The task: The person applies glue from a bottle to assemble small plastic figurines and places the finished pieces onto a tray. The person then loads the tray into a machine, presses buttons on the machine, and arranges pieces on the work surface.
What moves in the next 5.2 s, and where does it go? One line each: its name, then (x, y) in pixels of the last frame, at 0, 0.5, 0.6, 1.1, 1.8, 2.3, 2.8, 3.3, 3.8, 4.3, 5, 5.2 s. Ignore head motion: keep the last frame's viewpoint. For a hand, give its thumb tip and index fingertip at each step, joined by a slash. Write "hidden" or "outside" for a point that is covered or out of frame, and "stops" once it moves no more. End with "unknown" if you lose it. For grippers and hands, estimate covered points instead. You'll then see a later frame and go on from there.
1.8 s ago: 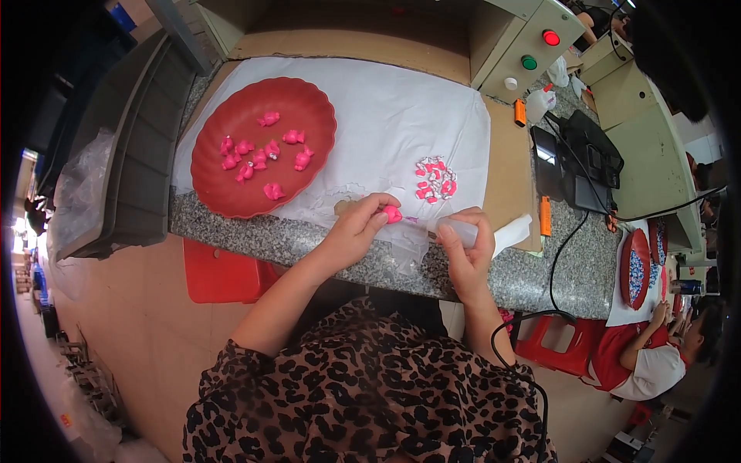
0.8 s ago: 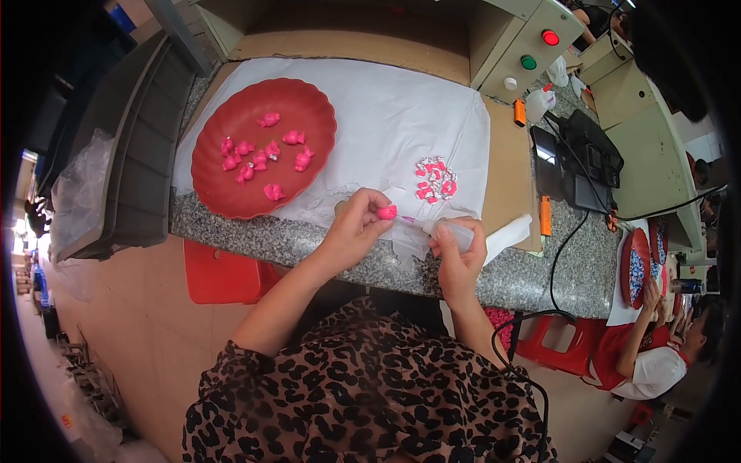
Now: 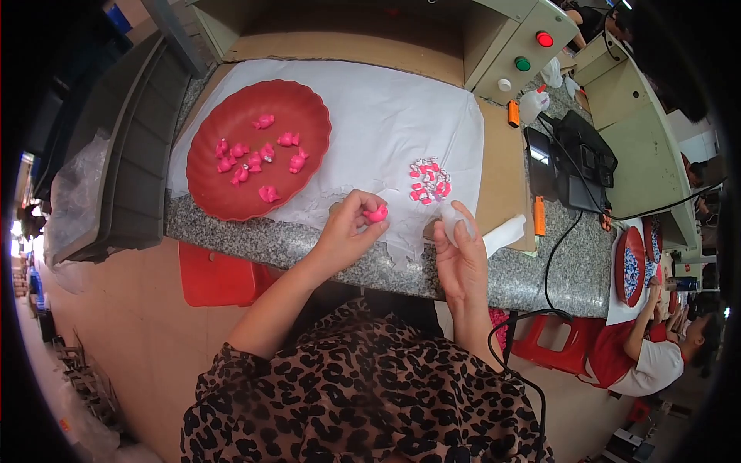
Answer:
translucent glue bottle: (455, 223) (485, 214) (491, 210) (468, 171) (471, 165) (472, 169) (447, 209) (440, 217) (440, 243) stops
pink plastic figurine: (376, 214) (395, 205) (404, 203) (400, 207) (403, 207) (404, 205) (405, 210) (408, 214) (419, 222) (413, 226) (409, 224) (418, 224)
small pink and silver piece: hidden hidden hidden hidden hidden (446, 173) (413, 206) (412, 209) (423, 218) hidden hidden hidden
left hand: (388, 226)/(377, 213) (392, 206)/(390, 206) (401, 206)/(400, 206) (407, 218)/(404, 196) (405, 211)/(409, 199) (403, 208)/(408, 197) (403, 213)/(410, 201) (405, 214)/(413, 203) (415, 220)/(421, 206) (412, 229)/(427, 233) (418, 227)/(428, 231) (419, 223)/(429, 224)
right hand: (462, 221)/(458, 212) (488, 212)/(484, 195) (486, 202)/(483, 187) (452, 172)/(456, 166) (459, 170)/(466, 169) (452, 176)/(458, 174) (420, 210)/(422, 211) (420, 208)/(415, 211) (434, 220)/(431, 222) (425, 229)/(415, 230) (429, 226)/(419, 232) (435, 220)/(425, 228)

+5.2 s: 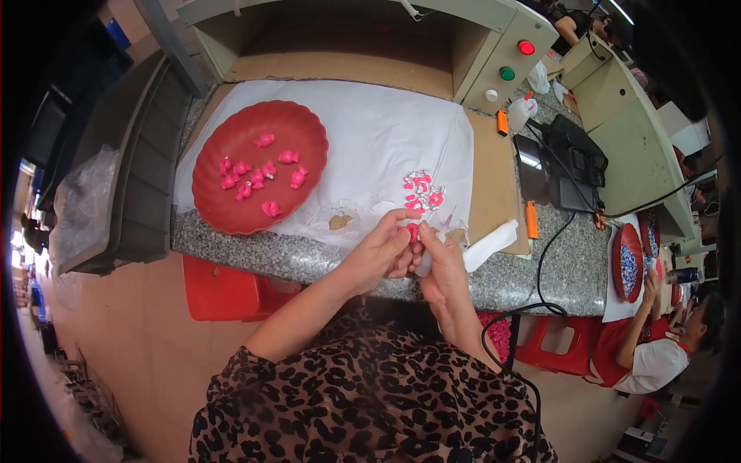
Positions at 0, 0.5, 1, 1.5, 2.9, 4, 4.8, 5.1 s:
translucent glue bottle: (431, 251) (442, 251) (510, 226) (523, 225) (454, 236) (436, 244) stops
pink plastic figurine: (412, 233) (389, 218) (305, 159) stops
left hand: (412, 231)/(422, 232) (394, 222)/(411, 222) (314, 117)/(312, 108) (381, 32)/(379, 28) (386, 224)/(383, 211) stops
right hand: (427, 228)/(418, 236) (438, 223)/(430, 234) (496, 216)/(498, 222) (509, 220)/(510, 227) (450, 229)/(451, 223) (423, 243)/(434, 237) stops

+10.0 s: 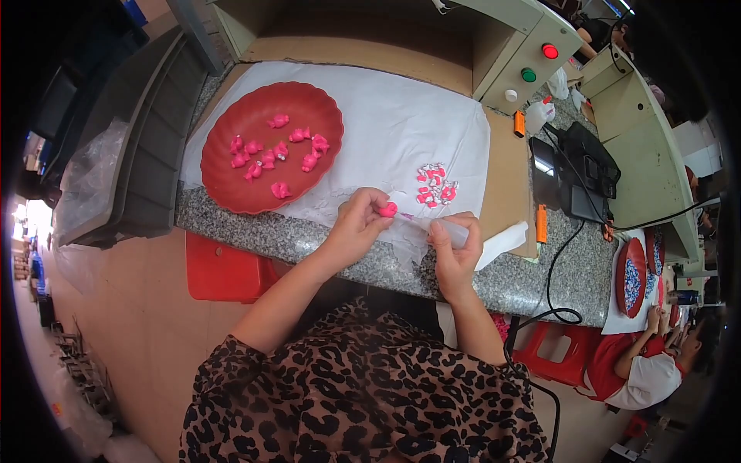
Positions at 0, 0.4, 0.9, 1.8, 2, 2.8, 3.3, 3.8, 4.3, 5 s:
translucent glue bottle: (450, 233) (455, 231) (484, 224) (472, 182) (476, 181) (436, 214) (434, 216) (424, 235) (428, 242) (422, 243)
pink plastic figurine: (388, 210) (387, 209) (382, 202) (398, 207) (398, 208) (398, 211) (399, 214) (399, 217) stops
small pink and silver piece: hidden hidden hidden (453, 181) (458, 187) (405, 211) (404, 211) (403, 213) (412, 215) hidden
left hand: (391, 222)/(387, 206) (393, 222)/(386, 209) (388, 213)/(383, 206) (397, 213)/(402, 201) (393, 209)/(401, 201) (399, 215)/(401, 204) (401, 218)/(403, 208) (401, 221)/(403, 211) (408, 219)/(425, 218) (408, 220)/(420, 222)
right hand: (437, 228)/(446, 226) (440, 226)/(450, 222) (483, 222)/(489, 205) (458, 187)/(461, 179) (463, 191)/(467, 185) (416, 211)/(414, 211) (413, 212)/(411, 214) (411, 216)/(408, 218) (423, 219)/(413, 223) (419, 215)/(408, 224)

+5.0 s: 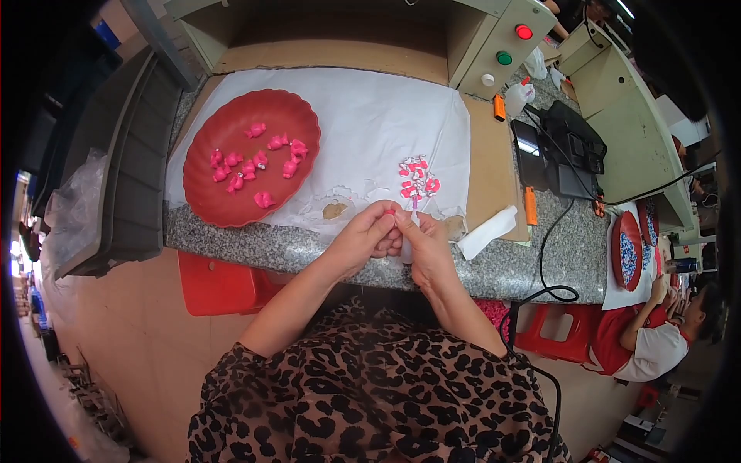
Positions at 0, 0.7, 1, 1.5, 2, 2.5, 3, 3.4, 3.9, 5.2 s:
translucent glue bottle: (410, 238) (407, 237) (407, 239) (419, 240) (506, 162) (502, 162) stops
pink plastic figurine: (390, 213) (389, 216) (388, 219) (390, 211) (288, 158) (271, 184) stops
left hand: (394, 217)/(406, 218) (395, 214)/(403, 220) (393, 215)/(403, 220) (384, 215)/(400, 216) (294, 170)/(292, 155) (351, 234)/(353, 210) (371, 288)/(383, 260) (372, 293)/(383, 261) stops
right hand: (404, 211)/(394, 221) (398, 213)/(391, 221) (399, 213)/(393, 224) (418, 206)/(410, 221) (503, 160)/(506, 154) (488, 163)/(502, 157) (554, 167)/(560, 164) (549, 169)/(562, 167) (556, 179)/(565, 172) (490, 173)/(496, 165)

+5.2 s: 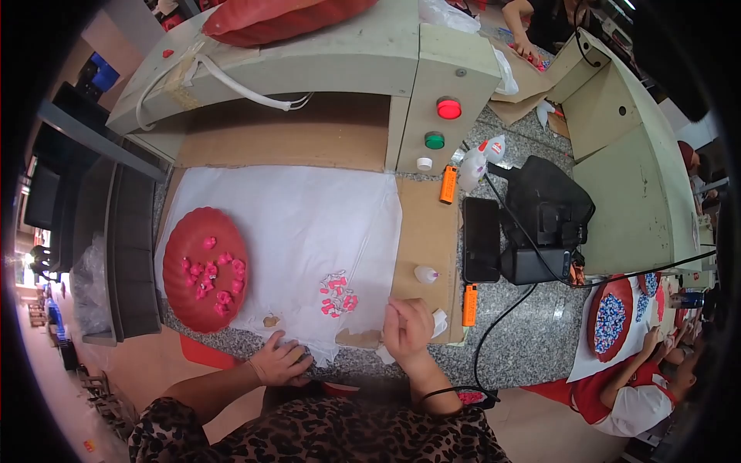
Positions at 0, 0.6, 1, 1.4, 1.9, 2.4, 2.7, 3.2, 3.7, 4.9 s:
left hand: (307, 382)/(311, 361) (308, 382)/(311, 359) (307, 381)/(310, 360) (307, 381)/(310, 360) (307, 382)/(311, 360) (307, 381)/(310, 360) (308, 382)/(310, 361) (308, 381)/(310, 361) (306, 379)/(310, 359) (286, 320)/(287, 306)
right hand: (391, 306)/(396, 300) (434, 167)/(422, 169) (434, 164)/(424, 165) (435, 165)/(428, 164) (423, 163)/(422, 170) (433, 162)/(417, 169) (428, 162)/(420, 173) (428, 162)/(419, 172) (442, 253)/(439, 250) (347, 311)/(347, 302)

